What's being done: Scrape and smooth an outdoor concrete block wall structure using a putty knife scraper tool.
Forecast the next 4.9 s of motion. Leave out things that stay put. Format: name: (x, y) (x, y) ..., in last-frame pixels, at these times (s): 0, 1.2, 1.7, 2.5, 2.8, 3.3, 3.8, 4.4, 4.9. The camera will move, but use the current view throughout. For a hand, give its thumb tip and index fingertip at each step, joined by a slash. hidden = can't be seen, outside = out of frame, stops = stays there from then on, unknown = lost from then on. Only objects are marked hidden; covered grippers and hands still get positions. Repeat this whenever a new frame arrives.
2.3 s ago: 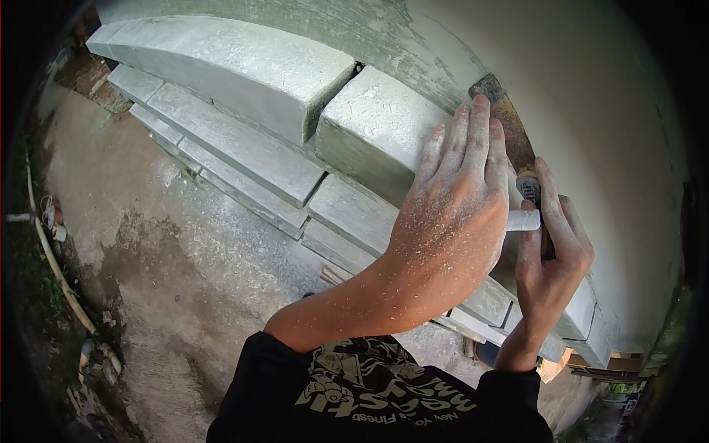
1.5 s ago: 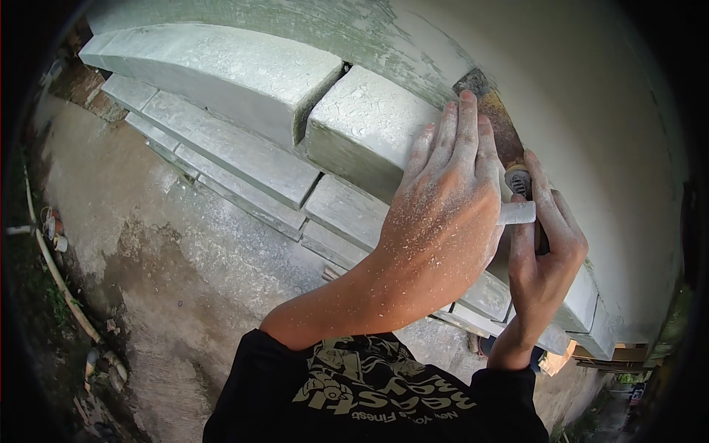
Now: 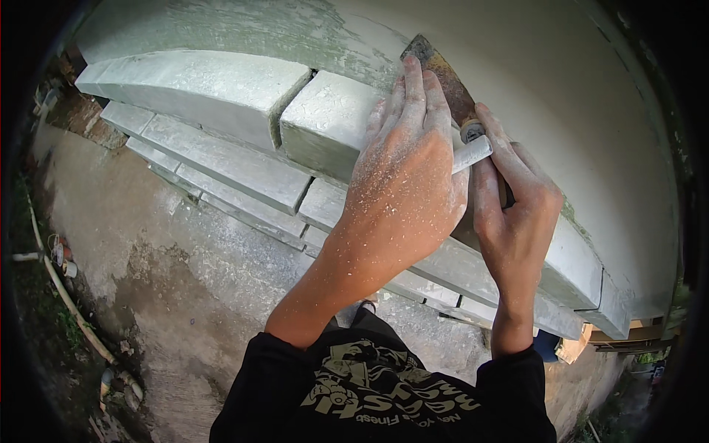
putty knife with rusty blade and black handle: (469, 120) (447, 107) (442, 98) (420, 72) (448, 120) (439, 107) (430, 105) (478, 163) (467, 146)
short grey plastic pipe piece: (471, 154) (448, 147) (441, 135) (428, 104) (453, 160) (444, 150) (441, 147) (470, 214) (477, 185)
left hand: (450, 159)/(430, 79) (421, 145)/(390, 71) (408, 124)/(385, 53) (395, 104)/(376, 31) (422, 155)/(391, 72) (418, 140)/(381, 64) (417, 145)/(382, 66) (433, 199)/(434, 107) (474, 183)/(426, 96)
right hand: (486, 164)/(486, 110) (451, 140)/(447, 86) (447, 134)/(443, 81) (433, 113)/(430, 64) (466, 166)/(462, 108) (455, 144)/(447, 95) (449, 145)/(440, 94) (483, 208)/(490, 151) (485, 190)/(482, 141)

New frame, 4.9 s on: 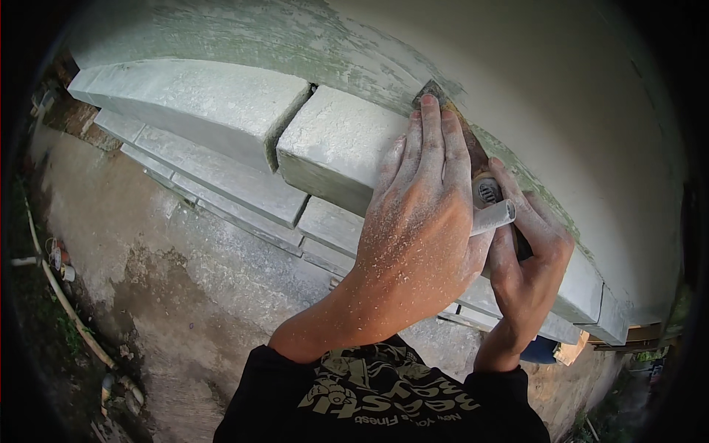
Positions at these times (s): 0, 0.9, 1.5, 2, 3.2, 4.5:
putty knife with rusty blade and black handle: (483, 174) (476, 158) (491, 157) (489, 151) (400, 269) (299, 265)
short grey plastic pipe piece: (492, 217) (492, 191) (505, 202) (501, 191) (365, 280) (338, 317)
left hand: (488, 212)/(442, 117) (472, 187)/(427, 99) (483, 190)/(444, 95) (471, 178)/(436, 92) (389, 256)/(382, 243) (297, 310)/(304, 280)
right hand: (498, 218)/(499, 169) (489, 207)/(487, 151) (494, 209)/(498, 154) (484, 184)/(488, 136) (392, 298)/(406, 253) (259, 303)/(265, 288)

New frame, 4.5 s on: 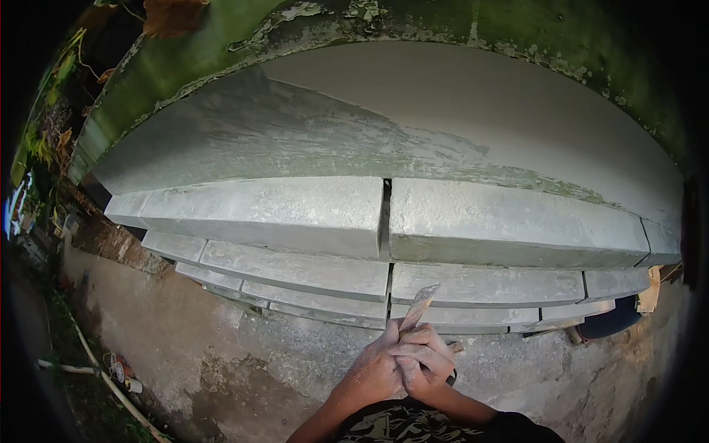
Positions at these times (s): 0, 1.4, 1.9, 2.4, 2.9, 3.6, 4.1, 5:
putty knife with rusty blade and black handle: (408, 322) (367, 169) (377, 168) (365, 165) (385, 155) (390, 149) (381, 173) (365, 180)
left hand: (414, 360)/(412, 334) (363, 167)/(329, 176) (368, 165)/(332, 179) (367, 163)/(336, 174) (399, 160)/(370, 163) (405, 152)/(370, 162) (435, 157)/(401, 162) (420, 164)/(385, 175)
right hand: (385, 363)/(389, 348) (575, 208)/(575, 189) stops

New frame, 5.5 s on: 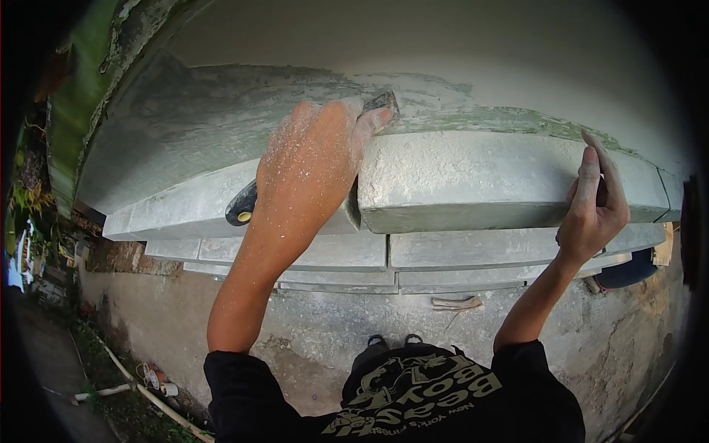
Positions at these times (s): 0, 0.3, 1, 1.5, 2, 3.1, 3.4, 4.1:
putty knife with rusty blade and black handle: (316, 150) (321, 153) (315, 151) (340, 147) (329, 156) (341, 154) (346, 150) (340, 140)
left hand: (382, 114)/(348, 139) (391, 119)/(357, 135) (386, 118)/(351, 135) (415, 118)/(371, 124) (401, 122)/(363, 136) (414, 121)/(375, 140) (417, 115)/(381, 133) (428, 115)/(391, 132)

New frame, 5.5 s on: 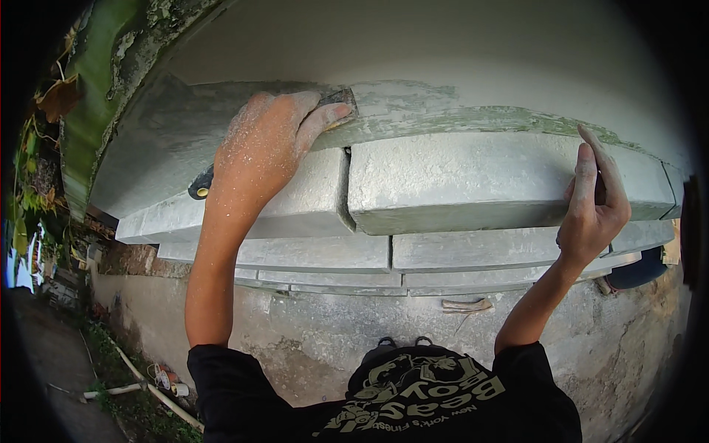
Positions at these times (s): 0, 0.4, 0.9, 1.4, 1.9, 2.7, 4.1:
putty knife with rusty blade and black handle: (277, 137) (282, 137) (290, 141) (261, 145) (263, 145) (270, 144) (345, 135)
left hand: (342, 111)/(311, 121) (349, 113)/(307, 134) (360, 112)/(321, 132) (321, 113)/(290, 128) (327, 115)/(295, 127) (337, 114)/(303, 133) (394, 112)/(378, 115)

